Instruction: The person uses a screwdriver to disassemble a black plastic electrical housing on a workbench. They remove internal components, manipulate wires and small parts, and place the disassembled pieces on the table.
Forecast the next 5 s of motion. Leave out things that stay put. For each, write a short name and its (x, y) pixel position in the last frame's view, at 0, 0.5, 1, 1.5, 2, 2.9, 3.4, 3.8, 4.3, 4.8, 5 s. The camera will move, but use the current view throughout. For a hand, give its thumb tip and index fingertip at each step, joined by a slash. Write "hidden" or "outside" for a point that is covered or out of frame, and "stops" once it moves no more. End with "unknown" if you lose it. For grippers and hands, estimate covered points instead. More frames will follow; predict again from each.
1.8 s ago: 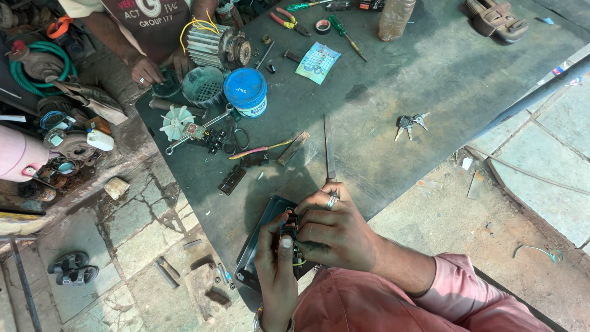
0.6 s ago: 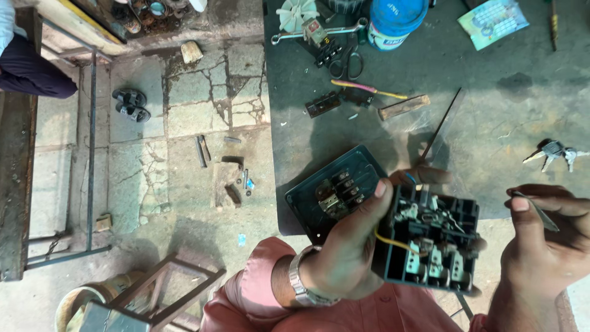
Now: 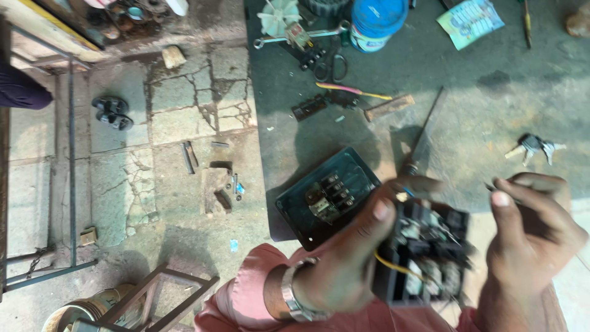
black contactor block with yellow wire: (426, 254) (401, 237) (407, 234) (409, 234) (404, 230) (410, 228) (399, 214) (396, 214) stops
small folded piece of sandpaper: (502, 194) (434, 197) (442, 195) (447, 202) (440, 192) (449, 196) (451, 206) (429, 207) (415, 208) hidden hidden
left hand: (380, 202)/(432, 191) (391, 214)/(419, 193) (400, 216)/(419, 189) (396, 213)/(420, 194) (393, 210)/(416, 186) (402, 211)/(418, 183) (380, 191)/(405, 178) (380, 187)/(405, 179) (380, 182)/(407, 181) (385, 183)/(409, 179) (388, 185)/(410, 180)
right hand: (492, 195)/(500, 191) (437, 206)/(440, 188) (435, 210)/(441, 187) (435, 201)/(444, 195) (428, 201)/(434, 195) (431, 201)/(437, 192) (435, 209)/(441, 200) (434, 210)/(442, 205) (419, 215)/(417, 201) (403, 214)/(406, 198) (403, 213)/(410, 200)

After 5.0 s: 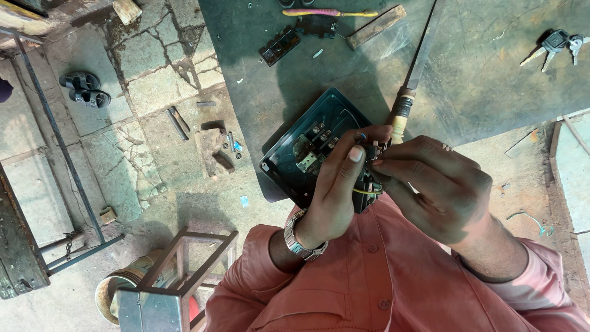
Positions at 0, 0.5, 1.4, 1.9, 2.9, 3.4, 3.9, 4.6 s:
black contactor block with yellow wire: (368, 177) (370, 178) (360, 176) (365, 178) (372, 170) (375, 168) stops
left hand: (355, 147)/(386, 133) (358, 153)/(379, 126) (345, 156)/(365, 129) (346, 151)/(375, 135) (354, 139)/(387, 129) (362, 143)/(380, 123) (360, 145)/(371, 118) (363, 151)/(373, 127)
right hand: (379, 176)/(383, 161) (377, 182)/(387, 168) (375, 184)/(376, 169) (395, 180)/(402, 169) (385, 168)/(383, 155) (383, 171)/(381, 160) (379, 172)/(383, 159) (379, 172)/(384, 164)

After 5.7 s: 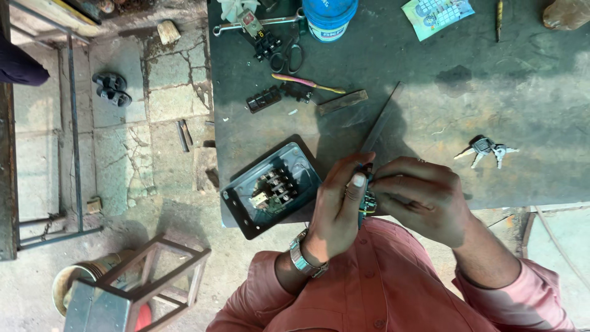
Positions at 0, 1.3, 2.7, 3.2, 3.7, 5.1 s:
black contactor block with yellow wire: (367, 196) (347, 195) (334, 194) (335, 193) (337, 193) (343, 195)
left hand: (360, 172)/(370, 155) (336, 173)/(348, 154) (314, 165)/(347, 156) (319, 167)/(346, 155) (320, 169)/(345, 157) (331, 170)/(350, 160)
right hand: (380, 196)/(379, 185) (352, 191)/(358, 185) (343, 187)/(342, 178) (345, 193)/(341, 186) (349, 188)/(345, 184) (357, 196)/(349, 192)

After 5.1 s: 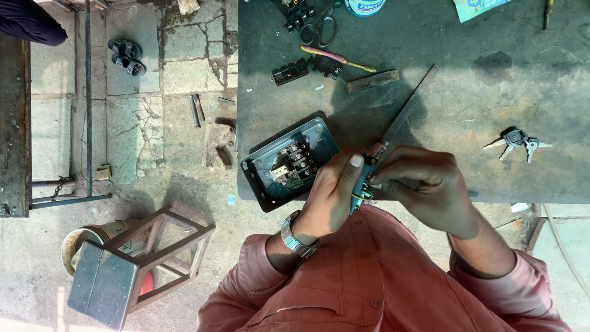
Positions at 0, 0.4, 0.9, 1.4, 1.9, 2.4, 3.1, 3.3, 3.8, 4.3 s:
black contactor block with yellow wire: (364, 183) (359, 181) (355, 183) (348, 184) (347, 185) (356, 186) (540, 253) (515, 171) (493, 160) (492, 155)
small folded piece of sandpaper: hidden hidden (421, 163) (389, 177) (386, 185) (394, 196) (532, 205) (532, 220) hidden hidden
left hand: (357, 156)/(374, 148) (352, 156)/(374, 149) (322, 149)/(377, 146) (319, 167)/(371, 150) (328, 185)/(371, 159) (331, 187)/(374, 163) (499, 302)/(514, 255) (487, 208)/(491, 158) (458, 150)/(469, 127) (461, 136)/(475, 120)
right hand: (379, 185)/(372, 180) (383, 182)/(371, 178) (424, 168)/(432, 163) (394, 179)/(399, 172) (389, 182)/(390, 179) (400, 191)/(401, 186) (533, 208)/(546, 207) (542, 226)/(543, 223) (454, 222)/(503, 162) (440, 202)/(506, 155)

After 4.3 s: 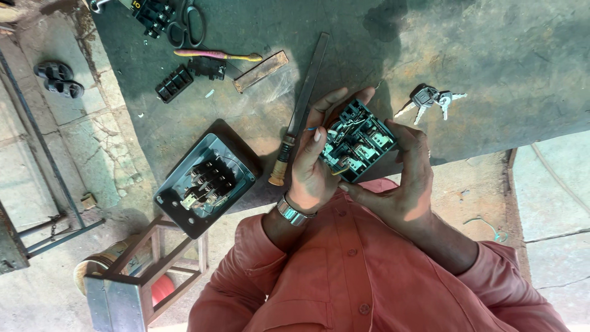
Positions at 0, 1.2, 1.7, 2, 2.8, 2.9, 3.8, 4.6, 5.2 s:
black contactor block with yellow wire: (356, 141) (351, 32) outside outside outside stops
metal file with wooden handle: (301, 109) (291, 127) (294, 128) (286, 121) stops
left hand: (320, 128)/(346, 95) (298, 184)/(294, 169) (299, 184)/(296, 171) (299, 184)/(294, 170) (297, 183)/(292, 165) (298, 182)/(292, 166) (298, 181)/(292, 165) (307, 181)/(299, 162) (306, 181)/(297, 163)
right hand: (345, 186)/(391, 124) (360, 71)/(433, 10) (409, 4)/outside outside outside outside outside outside outside

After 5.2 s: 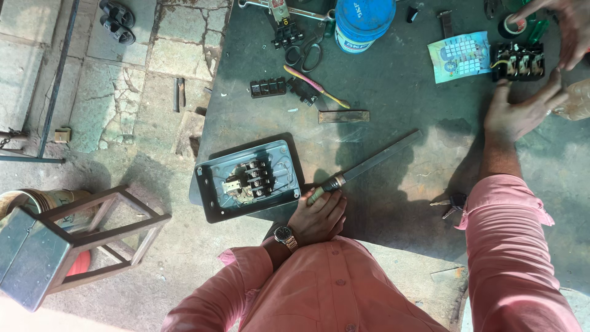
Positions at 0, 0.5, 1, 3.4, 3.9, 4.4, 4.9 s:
left hand: (342, 218)/(344, 200) (343, 216)/(345, 201) (345, 216)/(346, 197) (332, 228)/(326, 215) (320, 226)/(313, 221) (208, 176)/(201, 181) (204, 167)/(204, 153)
right hand: (505, 91)/(564, 71) (484, 101)/(486, 108) (484, 101)/(485, 107) unknown

